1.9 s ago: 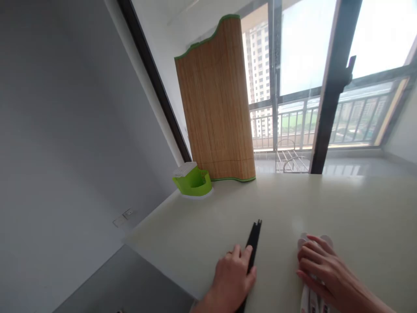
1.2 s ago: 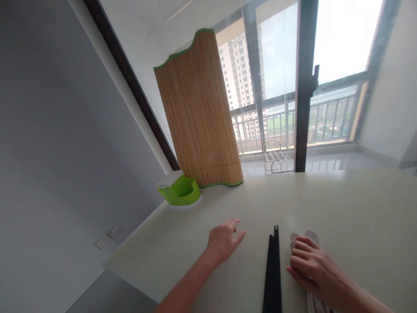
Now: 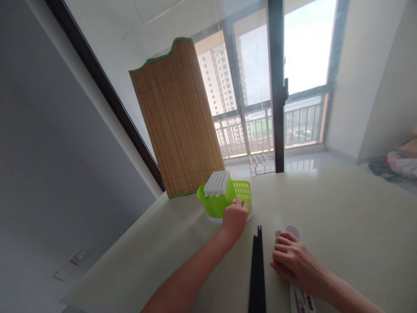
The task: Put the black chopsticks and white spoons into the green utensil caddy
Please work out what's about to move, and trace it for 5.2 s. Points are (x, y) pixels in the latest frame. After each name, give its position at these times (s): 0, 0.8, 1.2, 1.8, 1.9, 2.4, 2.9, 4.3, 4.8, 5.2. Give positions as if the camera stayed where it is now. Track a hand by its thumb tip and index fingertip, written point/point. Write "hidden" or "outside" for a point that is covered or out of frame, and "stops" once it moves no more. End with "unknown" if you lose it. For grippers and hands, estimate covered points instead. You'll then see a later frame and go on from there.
green utensil caddy: (224, 199) (261, 197) stops
pair of black chopsticks: hidden (253, 280) (253, 280) (253, 280) (253, 280) (249, 237) (245, 234) (260, 244) (206, 190) (237, 175)
left hand: (242, 207)/(245, 204) (287, 211)/(289, 206) (255, 246)/(249, 244) (257, 250)/(254, 246) (256, 250)/(253, 246) (241, 244)/(246, 245) (239, 240)/(242, 242) (270, 256)/(271, 252) (214, 194)/(213, 190) (238, 168)/(237, 168)
right hand: (272, 261)/(281, 270) (273, 263)/(271, 262) (274, 277)/(264, 265) (270, 280)/(264, 271) (269, 279)/(265, 271) (267, 277)/(263, 270) (270, 268)/(266, 263) (266, 261)/(265, 260) (269, 259)/(265, 261) (269, 258)/(267, 262)

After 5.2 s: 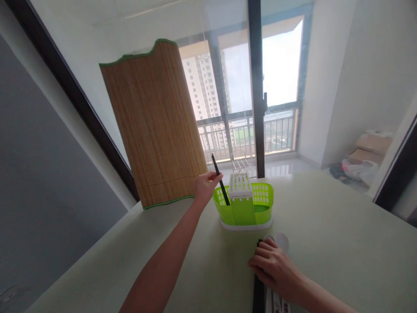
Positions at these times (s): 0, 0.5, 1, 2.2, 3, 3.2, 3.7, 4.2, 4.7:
pair of black chopsticks: (221, 182) (230, 176) (229, 188) stops
pair of black chopsticks: hidden hidden hidden (242, 295) (222, 255) (214, 236) (225, 241) (237, 250) (244, 252)
left hand: (223, 175)/(221, 174) (230, 184)/(231, 178) (230, 208)/(230, 207) (245, 275)/(241, 267) (225, 253)/(232, 253) (215, 234)/(216, 230) (225, 242)/(226, 238) (238, 251)/(239, 250) (246, 261)/(250, 259)
right hand: (253, 267)/(252, 271) (254, 268)/(254, 272) (254, 267)/(253, 271) (258, 278)/(259, 280) (257, 273)/(258, 278) (257, 273)/(259, 278) (257, 272)/(259, 277) (251, 270)/(249, 264) (248, 276)/(249, 278)

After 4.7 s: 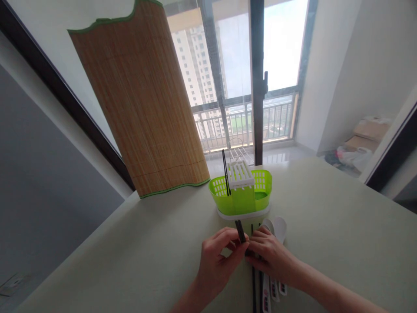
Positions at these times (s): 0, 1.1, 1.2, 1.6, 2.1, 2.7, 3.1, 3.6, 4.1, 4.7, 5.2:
pair of black chopsticks: (242, 237) (221, 174) (222, 174) hidden hidden hidden hidden hidden hidden hidden hidden
pair of black chopsticks: (257, 277) (257, 277) (257, 277) (257, 277) (255, 272) (228, 240) (226, 241) (231, 237) (240, 233) (251, 227) (230, 222)
left hand: (245, 245)/(249, 243) (224, 173)/(222, 173) (223, 173)/(222, 172) (225, 203)/(225, 202) (258, 269)/(250, 255) (223, 243)/(228, 242) (221, 243)/(226, 243) (229, 240)/(233, 238) (236, 240)/(241, 224) (250, 236)/(256, 231) (228, 225)/(231, 220)
right hand: (246, 258)/(247, 259) (253, 247)/(252, 251) (253, 247)/(253, 251) (254, 247)/(253, 251) (256, 244)/(251, 247) (255, 246)/(250, 248) (255, 246)/(250, 248) (253, 250)/(249, 250) (252, 256)/(243, 245) (248, 255)/(250, 257) (251, 256)/(247, 251)

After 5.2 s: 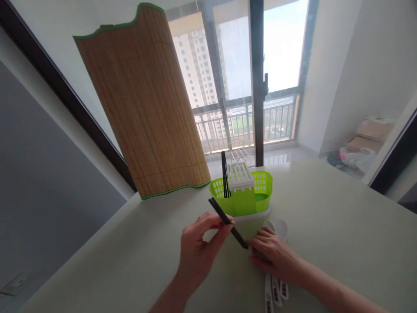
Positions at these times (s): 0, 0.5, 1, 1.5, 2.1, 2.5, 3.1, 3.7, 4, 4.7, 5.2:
pair of black chopsticks: (229, 224) (208, 176) (223, 177) hidden hidden hidden hidden hidden hidden hidden hidden
white spoon: (268, 282) (268, 282) (268, 282) (268, 282) (263, 274) (266, 277) (250, 253) (255, 239) (254, 245) (197, 175) (212, 184)
left hand: (228, 227)/(231, 221) (208, 172)/(207, 169) (222, 176)/(222, 173) (225, 216)/(227, 211) (257, 268)/(258, 266) (264, 279)/(270, 275) (250, 261)/(253, 257) (257, 260)/(252, 259) (251, 249)/(245, 238) (190, 171)/(187, 169) (212, 184)/(211, 182)
right hand: (252, 258)/(248, 253) (254, 255)/(248, 254) (254, 257)/(251, 258) (253, 255)/(252, 256) (254, 251)/(254, 253) (254, 250)/(252, 252) (259, 235)/(252, 229) (255, 245)/(262, 253) (255, 249)/(260, 254) (262, 234)/(259, 235) (269, 221)/(267, 223)

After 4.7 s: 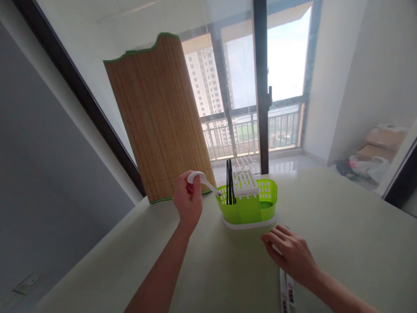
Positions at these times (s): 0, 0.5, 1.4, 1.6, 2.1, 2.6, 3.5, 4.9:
white spoon: (205, 181) (218, 190) (223, 190) (223, 190) (223, 190) (223, 190) (223, 190) hidden
white spoon: (282, 279) (282, 279) (282, 279) (282, 279) (268, 274) (252, 271) (202, 185) hidden
white spoon: (289, 285) (289, 285) (289, 285) (289, 285) (289, 285) (289, 285) (289, 285) (277, 257)
left hand: (199, 178)/(195, 175) (218, 191)/(217, 189) (252, 243)/(254, 242) (256, 249)/(258, 246) (261, 253)/(262, 245) (259, 250)/(259, 255) (198, 180)/(196, 184) (256, 249)/(259, 247)
right hand: (268, 242)/(264, 244) (275, 230)/(273, 231) (277, 228)/(276, 232) (275, 231)/(275, 233) (270, 234)/(273, 239) (267, 241)/(266, 244) (276, 228)/(275, 229) (286, 231)/(281, 227)

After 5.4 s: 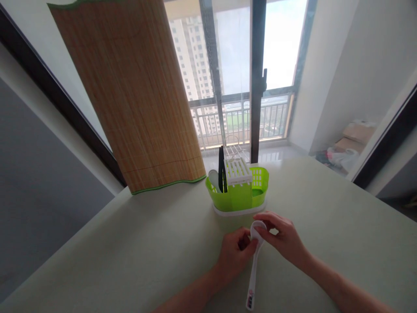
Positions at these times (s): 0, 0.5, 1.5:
white spoon: (256, 253) (230, 230) (211, 175)
left hand: (258, 240)/(257, 243) (229, 220)/(228, 225) (208, 177)/(205, 180)
right hand: (258, 227)/(254, 220) (259, 227)/(253, 222) (256, 232)/(249, 232)

